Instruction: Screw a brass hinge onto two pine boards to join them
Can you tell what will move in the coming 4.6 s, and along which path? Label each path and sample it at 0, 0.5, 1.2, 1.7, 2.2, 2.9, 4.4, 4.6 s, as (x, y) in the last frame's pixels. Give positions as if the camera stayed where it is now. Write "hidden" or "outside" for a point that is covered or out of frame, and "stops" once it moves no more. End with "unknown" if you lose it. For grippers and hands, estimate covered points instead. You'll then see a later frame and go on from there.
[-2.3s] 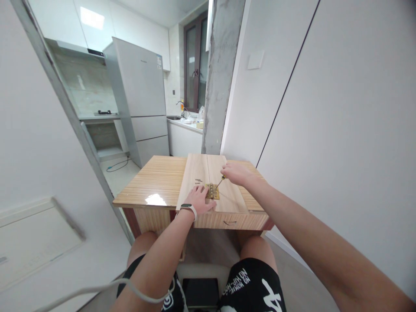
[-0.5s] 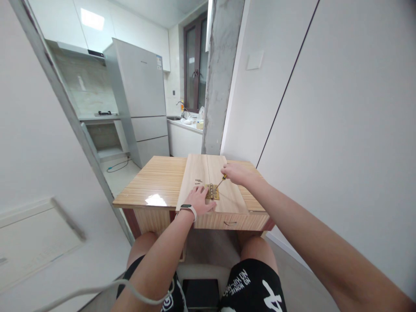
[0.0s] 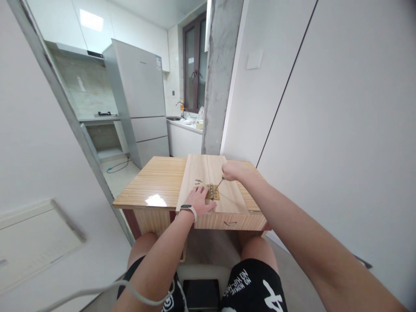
yellow and black screwdriver: (222, 179) (221, 178) (223, 180) (222, 178) (223, 179) (222, 179) (226, 179) (229, 173)

